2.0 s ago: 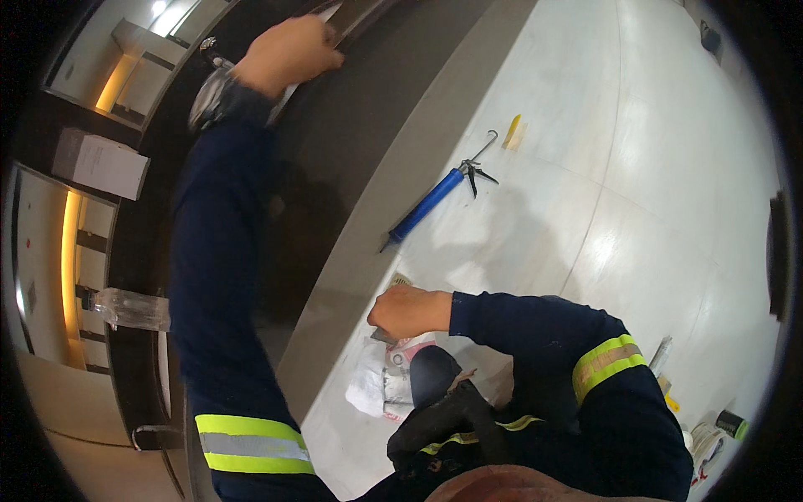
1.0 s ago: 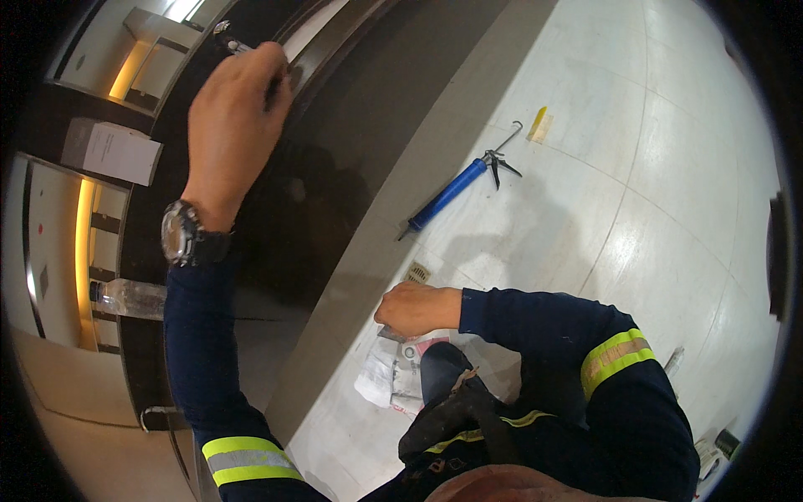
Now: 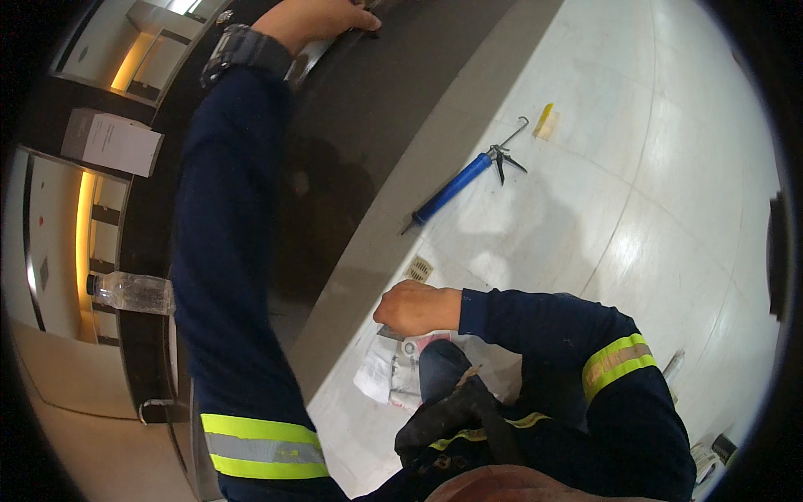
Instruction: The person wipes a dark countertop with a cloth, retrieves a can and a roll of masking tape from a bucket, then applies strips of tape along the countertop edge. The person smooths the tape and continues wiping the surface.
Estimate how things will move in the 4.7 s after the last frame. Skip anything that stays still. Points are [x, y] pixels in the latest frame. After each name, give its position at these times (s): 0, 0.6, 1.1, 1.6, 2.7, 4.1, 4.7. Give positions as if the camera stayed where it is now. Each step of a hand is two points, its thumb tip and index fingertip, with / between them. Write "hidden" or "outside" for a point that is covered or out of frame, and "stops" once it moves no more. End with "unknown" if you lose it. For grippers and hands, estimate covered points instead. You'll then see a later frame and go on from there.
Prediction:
clear plastic bottle with dark cap: [132, 292] [132, 292] [132, 292] [132, 292] [132, 292] [132, 305] [152, 316]
flat metal scraper blade: [390, 333] [392, 334] [397, 331] [214, 145] hidden hidden hidden
small dark pad: [371, 31] [374, 32] [165, 351] [184, 380] hidden [199, 407] hidden
left hand: [368, 26]/[341, 24] [365, 27]/[337, 28] [170, 360]/[156, 363] [173, 375]/[177, 372] [182, 385]/[178, 369] [199, 402]/[192, 391] [174, 309]/[170, 311]
right hand: [397, 324]/[395, 319] [396, 329]/[396, 321] [402, 329]/[400, 320] [210, 141]/[220, 121] [231, 215]/[218, 204] [133, 285]/[131, 280] [138, 309]/[136, 288]

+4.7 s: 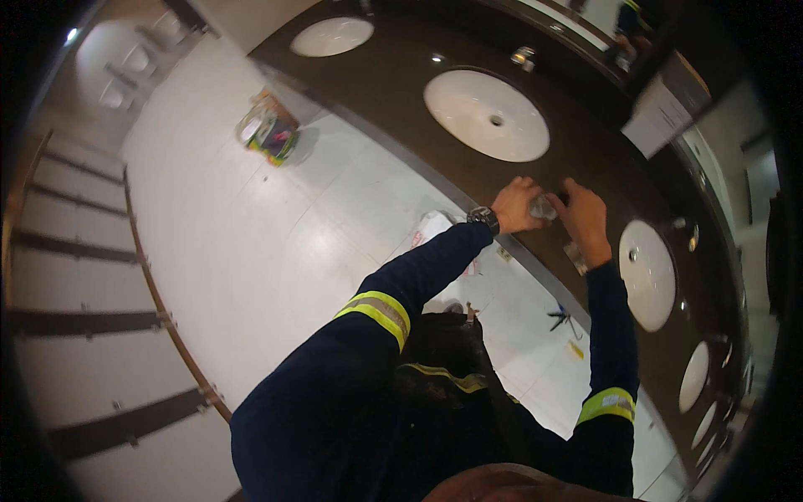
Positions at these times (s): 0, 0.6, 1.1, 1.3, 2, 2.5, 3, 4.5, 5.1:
clear plastic bottle with dark cap: [543, 206] [303, 205] [239, 191] [240, 170] [232, 127] [254, 108] [260, 94] hidden hidden
blue labelled tin can: hidden hidden hidden hidden hidden hidden [265, 137] [265, 137] [281, 155]
left hand: [544, 223]/[539, 195] [320, 218]/[307, 199] [250, 200]/[241, 190] [245, 179]/[237, 173] [234, 132]/[233, 125] [246, 138]/[248, 136] [238, 156]/[239, 157] [244, 153]/[244, 154] [244, 146]/[243, 146]
right hand: [550, 199]/[562, 185] [296, 199]/[303, 178] [231, 185]/[239, 174] [234, 158]/[245, 151] [225, 122]/[232, 116] [253, 109]/[257, 103] [260, 94]/[264, 89] [261, 139]/[266, 140] [272, 153]/[285, 151]

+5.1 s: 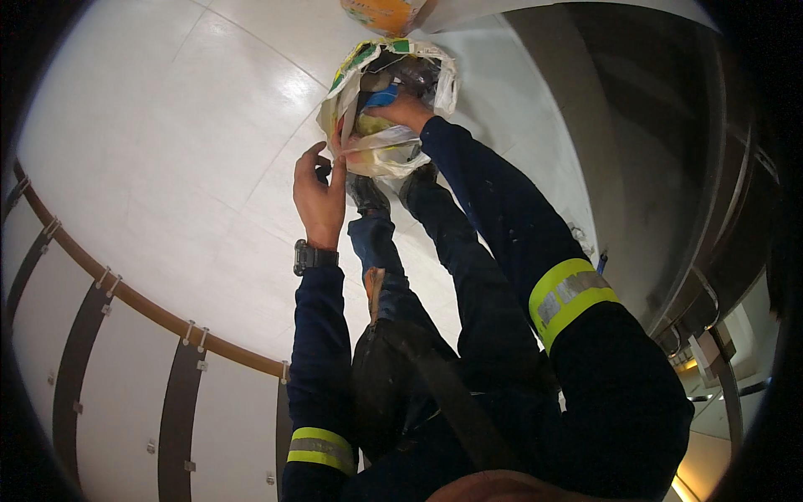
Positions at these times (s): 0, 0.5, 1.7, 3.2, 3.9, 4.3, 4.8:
blue labelled tin can: [379, 105] [384, 100] [496, 164] [739, 196] [740, 174] [735, 173] [731, 198]
white paper sheet: [383, 153] [383, 153] [338, 122] [387, 115] stops
small dark pad: [322, 168] [314, 212] hidden hidden hidden hidden hidden
left hand: [342, 159]/[325, 145] [332, 198]/[313, 182] [338, 145]/[324, 146] [277, 256]/[269, 254] unknown
right hand: [364, 109]/[382, 90] [373, 93]/[385, 96] [495, 227]/[521, 156] [751, 311]/[768, 267] [389, 393]/[384, 387] [327, 365]/[321, 359] [379, 383]/[377, 376]

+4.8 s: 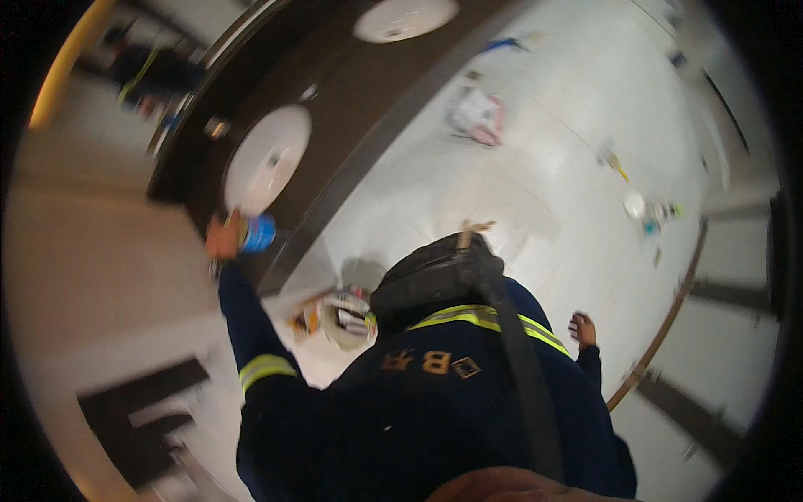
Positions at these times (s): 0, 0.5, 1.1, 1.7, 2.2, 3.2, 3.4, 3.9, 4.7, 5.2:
blue labelled tin can: [252, 233] [250, 245] [311, 130] [436, 19] [445, 7] stops
blue-grey rag: hidden hidden hidden hidden hidden [674, 192] [674, 192] [660, 201] stops
left hand: [234, 211]/[208, 214] [250, 239]/[221, 232] [311, 136]/[278, 118] [429, 26]/[397, 9] outside [602, 154]/[596, 150] [627, 165]/[621, 163] [642, 193]/[637, 193] [642, 189]/[637, 188] [649, 194]/[645, 192]
right hand: [571, 312]/[571, 309] [569, 316]/[570, 314] [563, 319]/[562, 321] [590, 193]/[589, 192] [587, 155]/[585, 154] [651, 204]/[648, 206] [645, 194]/[643, 194] [648, 208]/[648, 209] [653, 212]/[654, 214] [653, 213]/[653, 215]

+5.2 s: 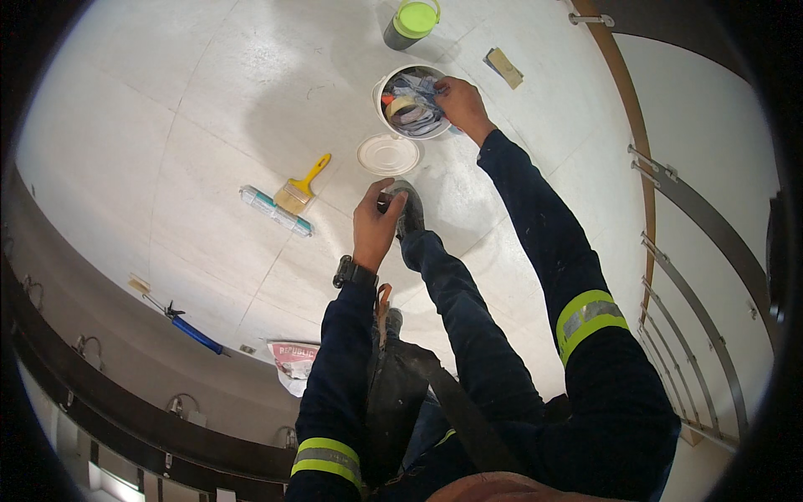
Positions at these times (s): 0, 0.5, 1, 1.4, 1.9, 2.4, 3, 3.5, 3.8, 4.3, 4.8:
roll of masking tape: [401, 109] [401, 109] [401, 109] [401, 109] [401, 109] [403, 114] [447, 52] [276, 290] [230, 439] [187, 449] [192, 456]
blue-grey rag: [418, 88] [420, 88] [425, 98] [432, 96] [419, 87] [419, 87] [419, 87] [419, 87] [419, 87] hidden hidden
small dark pad: [384, 201] [389, 183] hidden hidden hidden hidden hidden hidden [355, 402] [319, 391] hidden
left hand: [403, 195]/[392, 182] [411, 178]/[399, 164] [429, 127]/[421, 101] [432, 120]/[423, 107] [378, 151]/[372, 141] [340, 234]/[335, 225] [348, 355]/[345, 350] [373, 386]/[371, 384] [354, 400]/[352, 399] [316, 391]/[318, 391] [310, 360]/[314, 358]
right hand: [434, 96]/[436, 87] [435, 96]/[442, 94] [436, 102]/[438, 99] [452, 89]/[452, 90] [410, 118]/[404, 114] [411, 105]/[405, 96] [460, 55]/[467, 48] [290, 272]/[290, 256] [227, 427]/[221, 418] [177, 458]/[174, 450] unknown

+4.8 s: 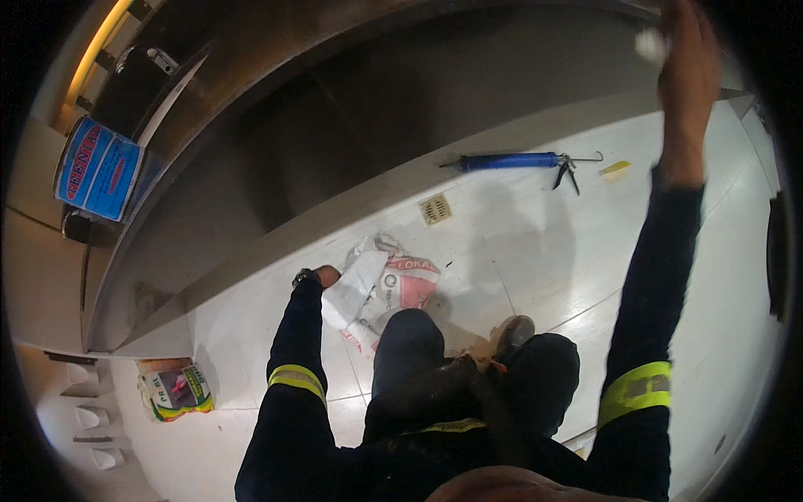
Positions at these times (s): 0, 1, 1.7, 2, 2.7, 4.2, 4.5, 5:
small blue-white wiping cloth: hidden [415, 69] [420, 68] [459, 49] [402, 145] [342, 74] [362, 160] [363, 125]
left hand: [339, 285]/[335, 287] outside outside outside outside outside outside outside

